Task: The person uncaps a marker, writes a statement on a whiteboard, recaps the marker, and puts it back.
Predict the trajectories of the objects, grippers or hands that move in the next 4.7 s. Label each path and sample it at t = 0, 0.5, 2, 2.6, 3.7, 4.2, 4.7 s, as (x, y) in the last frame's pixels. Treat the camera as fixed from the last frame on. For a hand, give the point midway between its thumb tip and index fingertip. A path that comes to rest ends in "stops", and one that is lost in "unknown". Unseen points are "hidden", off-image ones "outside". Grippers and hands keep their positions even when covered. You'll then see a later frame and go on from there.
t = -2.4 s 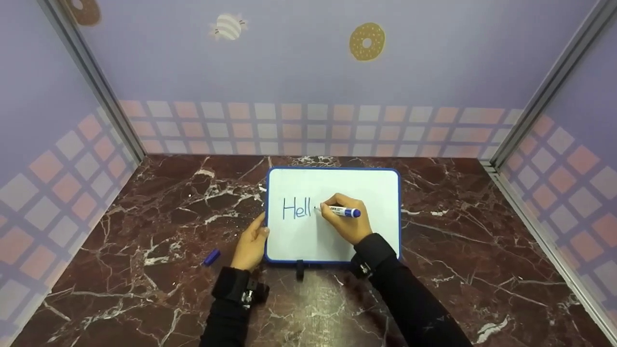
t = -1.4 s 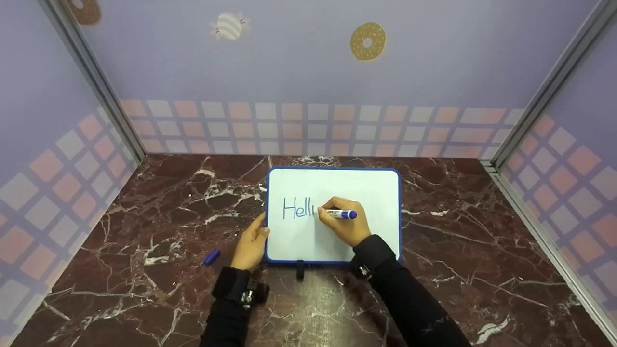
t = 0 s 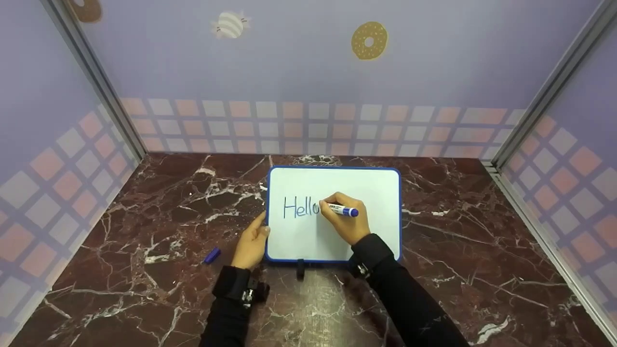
white and blue whiteboard marker: (338, 209) (344, 208) (354, 214) (354, 218) (357, 212) (358, 215) (360, 218)
right hand: (319, 201) (324, 200) (334, 206) (335, 210) (338, 204) (340, 207) (341, 209)

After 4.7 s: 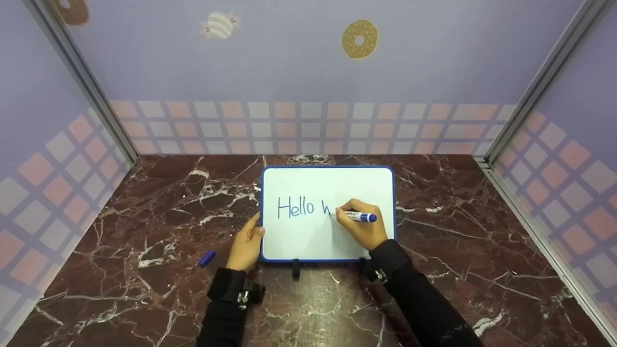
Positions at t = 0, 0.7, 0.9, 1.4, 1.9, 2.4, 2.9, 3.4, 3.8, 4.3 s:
white and blue whiteboard marker: (354, 216) (357, 204) (357, 204) (360, 211) (358, 212) (360, 213) (362, 211) (359, 210) (369, 210) (365, 209)
right hand: (335, 208) (338, 197) (338, 197) (340, 202) (339, 205) (343, 206) (343, 203) stops

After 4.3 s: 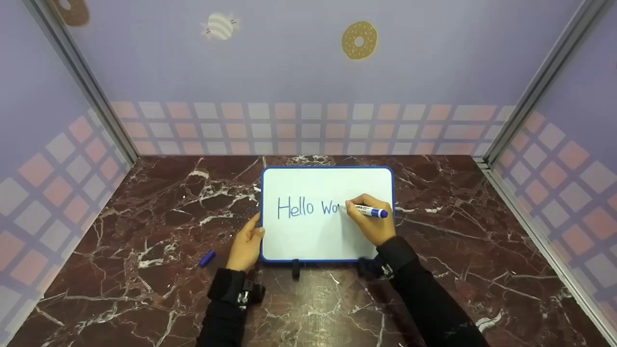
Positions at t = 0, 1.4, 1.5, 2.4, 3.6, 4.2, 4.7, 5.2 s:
right hand: (344, 202) (349, 201) (349, 202) (351, 196) (355, 205) stops

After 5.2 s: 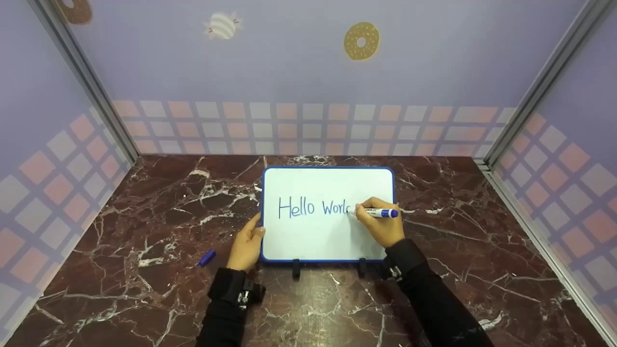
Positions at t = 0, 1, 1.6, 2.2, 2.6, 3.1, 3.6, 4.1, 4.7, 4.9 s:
white and blue whiteboard marker: (374, 212) (378, 208) (378, 203) (378, 207) (378, 208) (382, 209) (388, 204) (386, 205) (388, 210) (388, 212)
right hand: (355, 206) (359, 202) (359, 195) (359, 200) (360, 204) (364, 205) (369, 196) (368, 198) (369, 203) (369, 205)

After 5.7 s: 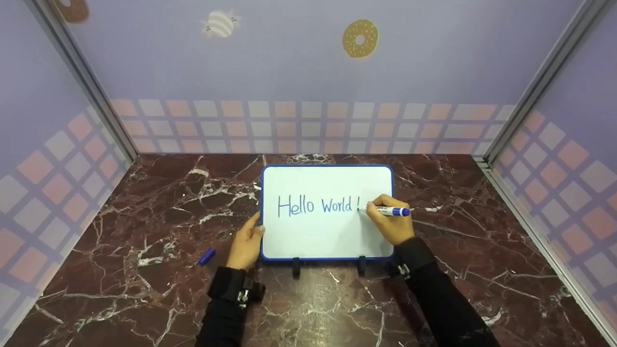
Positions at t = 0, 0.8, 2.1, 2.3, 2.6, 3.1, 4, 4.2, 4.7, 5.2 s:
white and blue whiteboard marker: (385, 211) (387, 211) (396, 236) (394, 239) (396, 236) (398, 234) (404, 230) (403, 228) (398, 231) (388, 238)
blue marker cap: (206, 256) (206, 256) (206, 256) (206, 256) (206, 256) hidden hidden (223, 245) (266, 233) (317, 230)
left hand: (258, 216) (258, 216) (259, 215) (260, 215) (258, 210) (222, 236) (214, 246) (223, 239) (268, 225) (317, 228)
right hand: (367, 205) (367, 204) (375, 226) (372, 227) (375, 225) (376, 224) (383, 218) (381, 216) (375, 219) (366, 228)

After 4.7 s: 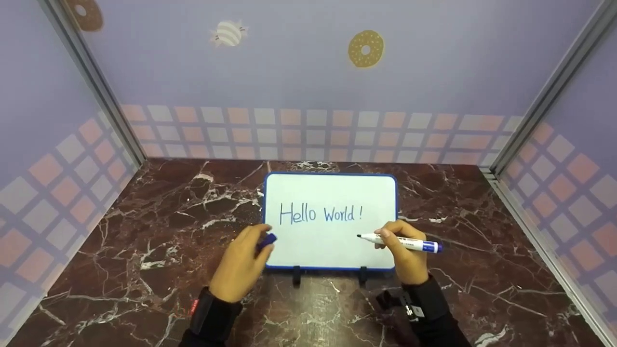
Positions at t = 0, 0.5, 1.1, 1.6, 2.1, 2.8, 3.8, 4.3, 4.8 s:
white and blue whiteboard marker: (399, 242) (389, 250) (377, 254) (377, 255) (375, 257) (377, 259) (375, 256) (359, 251) (352, 258)
blue marker cap: (267, 241) (317, 240) (329, 253) (330, 253) (331, 256) (336, 260) (334, 258) (320, 250) (319, 251)
left hand: (269, 232) (317, 238) (330, 249) (332, 251) (333, 253) (338, 257) (336, 255) (322, 247) (320, 247)
right hand: (376, 230) (367, 239) (352, 243) (351, 245) (347, 248) (349, 251) (348, 249) (361, 246) (352, 255)

